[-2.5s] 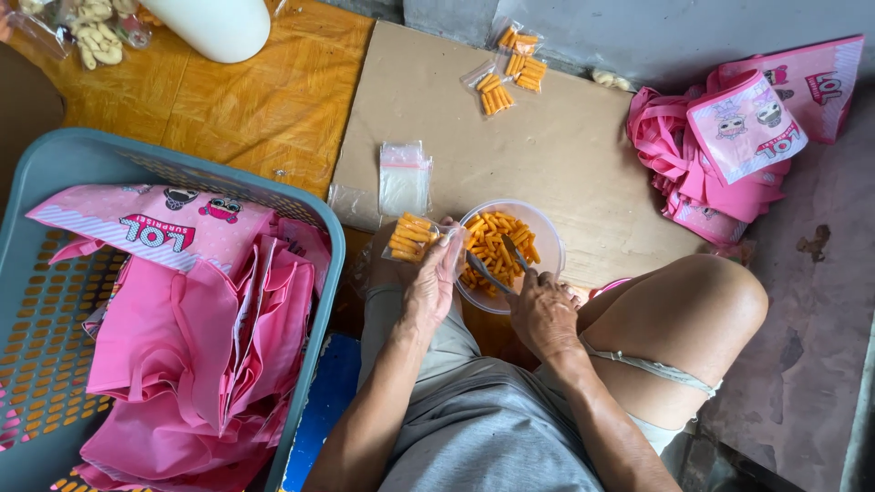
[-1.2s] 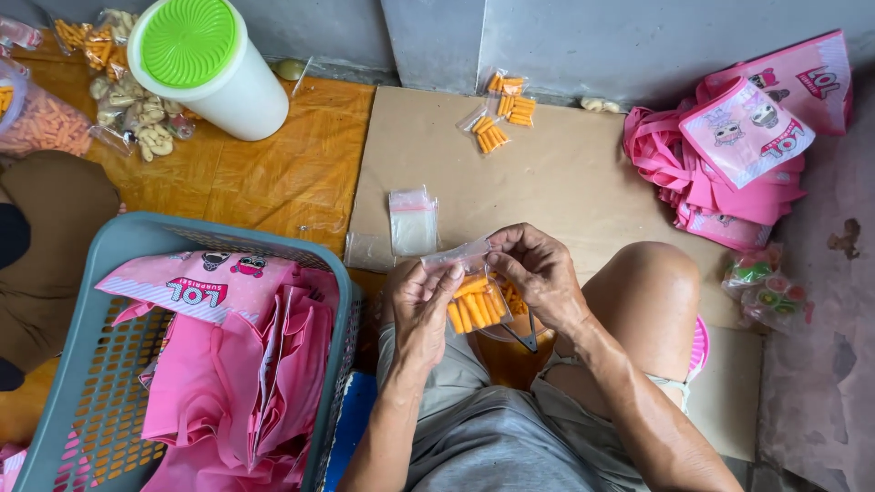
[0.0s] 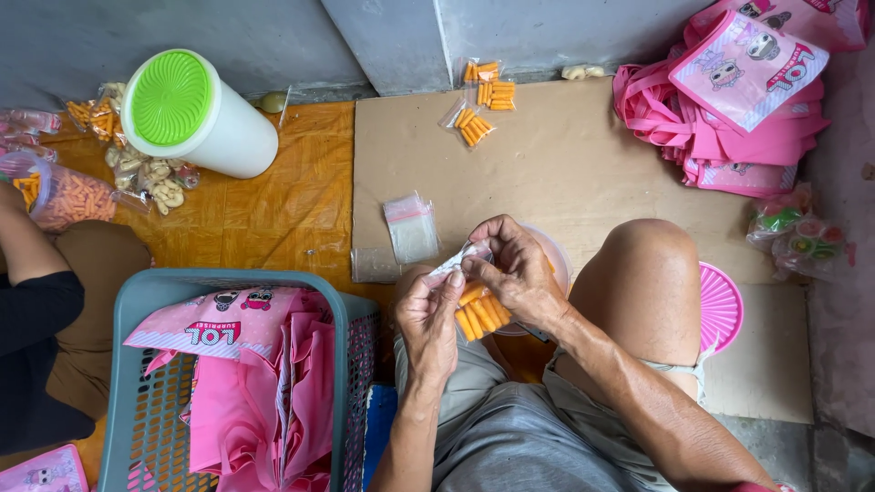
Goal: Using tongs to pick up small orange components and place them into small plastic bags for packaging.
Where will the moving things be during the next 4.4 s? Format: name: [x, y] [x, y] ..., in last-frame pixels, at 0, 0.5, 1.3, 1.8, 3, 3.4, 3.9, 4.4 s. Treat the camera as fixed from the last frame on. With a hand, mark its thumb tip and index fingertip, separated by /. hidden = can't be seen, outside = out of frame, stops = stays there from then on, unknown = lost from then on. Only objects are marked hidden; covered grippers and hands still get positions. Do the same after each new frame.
small clear bag of orange sticks: [477, 301] [476, 289] [489, 283] [484, 280] [499, 299] [493, 156] stops
left hand: [464, 276]/[462, 269] [465, 269]/[450, 256] [451, 279]/[429, 259] [457, 284]/[438, 265] [428, 255]/[459, 260] [426, 223]/[410, 228] [415, 223]/[406, 224] [400, 229]/[406, 225]
right hand: [464, 267]/[468, 241] [467, 259]/[474, 239] [477, 249]/[491, 236] [470, 282]/[475, 251] [470, 290]/[471, 276] [519, 215]/[540, 207] [503, 263]/[514, 230] [497, 287]/[504, 259]

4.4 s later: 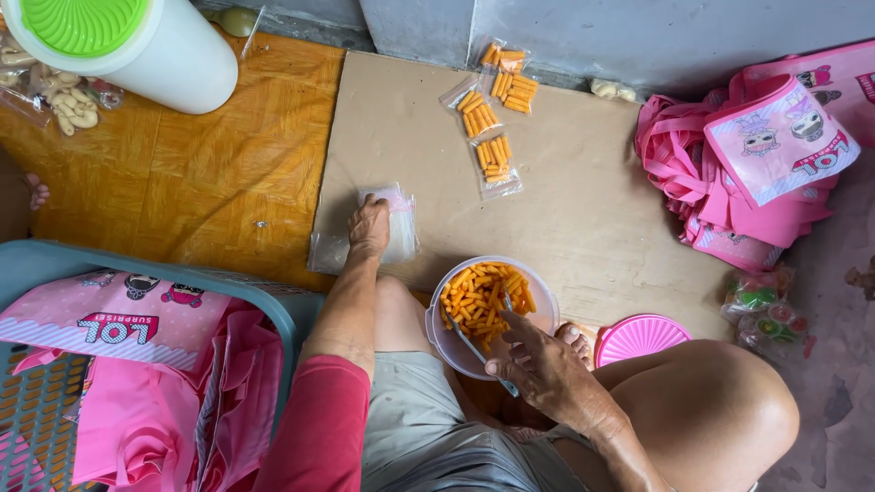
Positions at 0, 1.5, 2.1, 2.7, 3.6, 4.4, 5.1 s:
small clear plastic bag: hidden hidden hidden hidden [389, 204] [453, 325] [408, 333]
metal tongs: [489, 348] [493, 346] [493, 351] [490, 354] [495, 338] [492, 402] [487, 330]
left hand: [372, 218]/[380, 215] [364, 213]/[367, 210] [400, 261]/[394, 258] [369, 225]/[358, 213] [385, 210]/[374, 215] [461, 345]/[443, 337] [418, 322]/[411, 330]
right hand: [489, 360]/[498, 316] [499, 374]/[513, 327] [501, 369]/[510, 333] [492, 373]/[501, 336] [489, 372]/[509, 330] [474, 325]/[476, 335] [497, 352]/[509, 342]

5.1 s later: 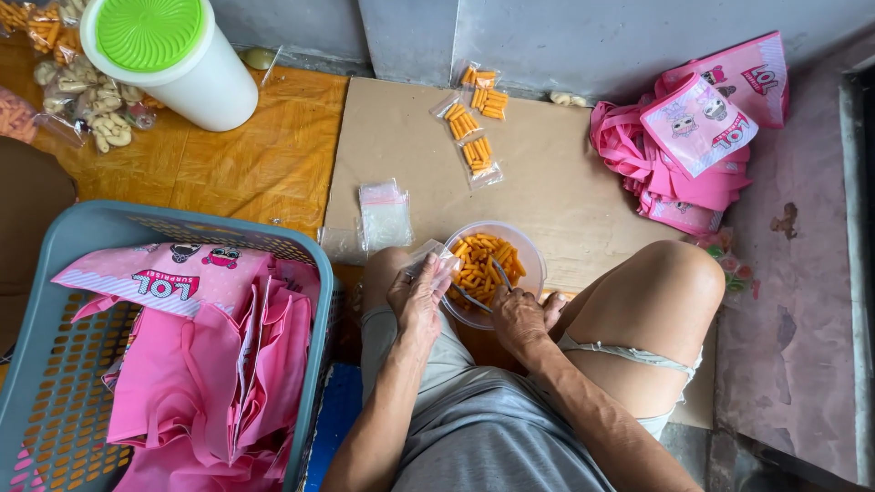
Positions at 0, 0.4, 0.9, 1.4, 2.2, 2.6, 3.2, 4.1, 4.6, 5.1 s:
small clear plastic bag: [428, 264] [424, 260] [451, 271] [395, 275] [408, 273] [421, 278] [410, 277] stops
metal tongs: [488, 290] [491, 299] [481, 289] [514, 316] [512, 294] [479, 297] [510, 292] [519, 312] [477, 299] [476, 292]
left hand: [437, 251]/[430, 263] [420, 252]/[423, 253] [490, 301]/[469, 279] [406, 263]/[412, 260] [396, 264]/[419, 252] [427, 267]/[441, 259] [422, 267]/[425, 256] [421, 270]/[424, 260] [432, 273]/[433, 260] [427, 275]/[429, 260]
right hand: [498, 308]/[508, 299] [521, 329]/[508, 310] [501, 324]/[500, 287] [535, 348]/[526, 312] [526, 321]/[530, 302] [497, 325]/[499, 303] [518, 321]/[524, 293] [534, 338]/[541, 332] [494, 324]/[497, 311] [492, 319]/[495, 300]

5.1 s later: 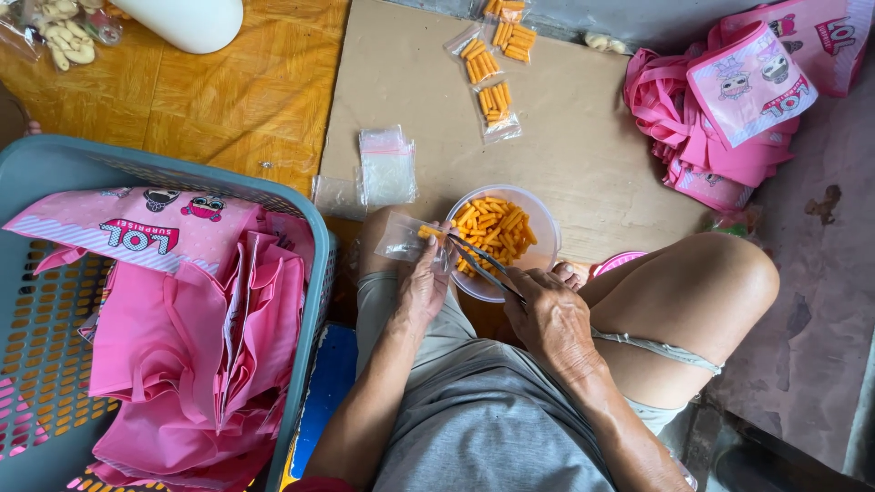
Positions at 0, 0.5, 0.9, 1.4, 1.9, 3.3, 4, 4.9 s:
metal tongs: [487, 267] [516, 258] [520, 255] [506, 252] [511, 262] [501, 257] [511, 268] [502, 281]
right hand: [504, 299]/[508, 277] [537, 284]/[536, 263] [534, 287]/[538, 270] [529, 271]/[524, 265] [537, 297]/[538, 278] [525, 279]/[526, 266] [525, 286]/[530, 281] [517, 304]/[524, 293]

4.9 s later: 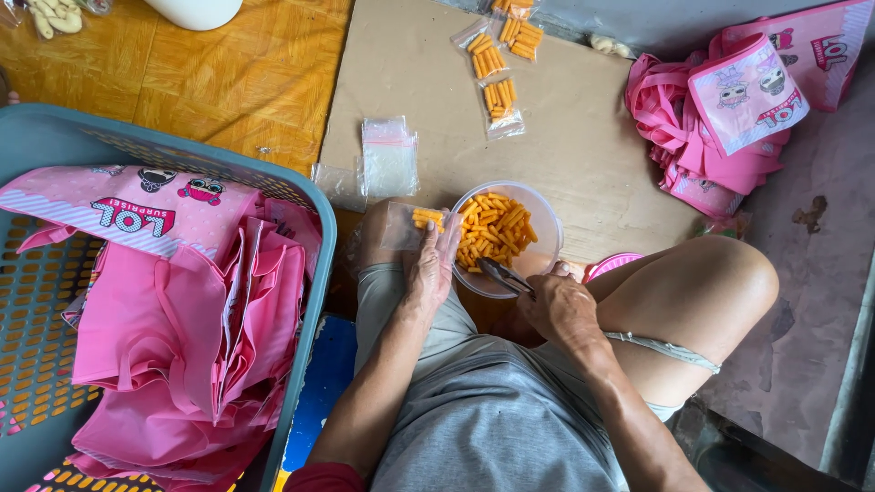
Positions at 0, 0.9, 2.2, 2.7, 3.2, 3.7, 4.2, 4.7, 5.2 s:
metal tongs: [507, 277] [488, 263] [524, 274] [500, 274] [503, 279] [517, 272] [502, 272] [525, 264] [481, 282]
left hand: [432, 220]/[443, 208] [438, 225]/[445, 211] [425, 218]/[442, 206] stops
right hand: [522, 301]/[528, 291] [509, 293]/[511, 273] [543, 288]/[544, 284] [517, 284]/[516, 287] [531, 286]/[532, 291] [547, 288]/[553, 281] [524, 273]/[527, 273] [556, 299]/[560, 285] [516, 312]/[516, 299]

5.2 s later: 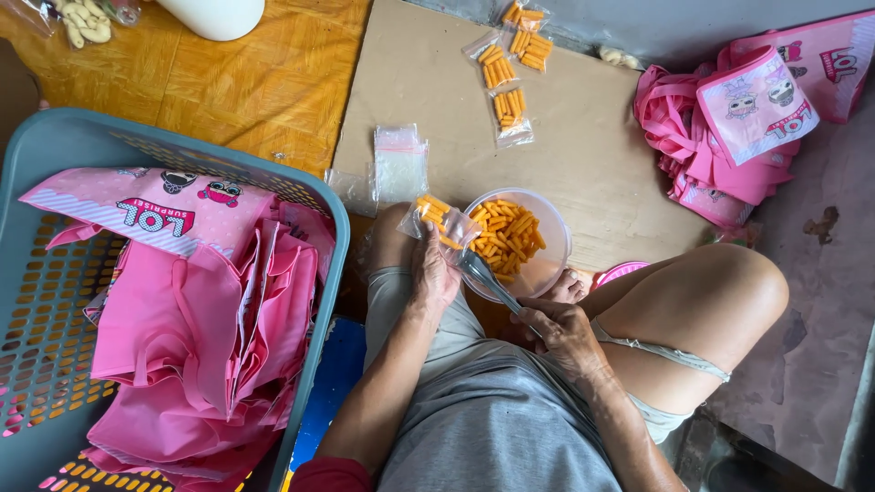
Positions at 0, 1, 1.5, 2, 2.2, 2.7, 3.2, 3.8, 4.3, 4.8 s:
metal tongs: [489, 284] [526, 277] [519, 278] [531, 271] [521, 264] [515, 263] [495, 260] [499, 269] [489, 270] [509, 282]
left hand: [432, 219]/[445, 208] [437, 222]/[453, 208] [430, 219]/[451, 206] [430, 219]/[449, 207] [432, 218]/[449, 207] [434, 218]/[447, 210] [447, 218]/[456, 208] [450, 226]/[459, 208] stops
right hand: [524, 314]/[525, 302] [551, 294]/[551, 281] [538, 285]/[547, 281] [554, 287]/[564, 291] [550, 288]/[555, 281] [545, 290]/[548, 277] [520, 289]/[522, 268] [516, 292]/[518, 274] [510, 298]/[505, 277] [530, 310]/[530, 283]

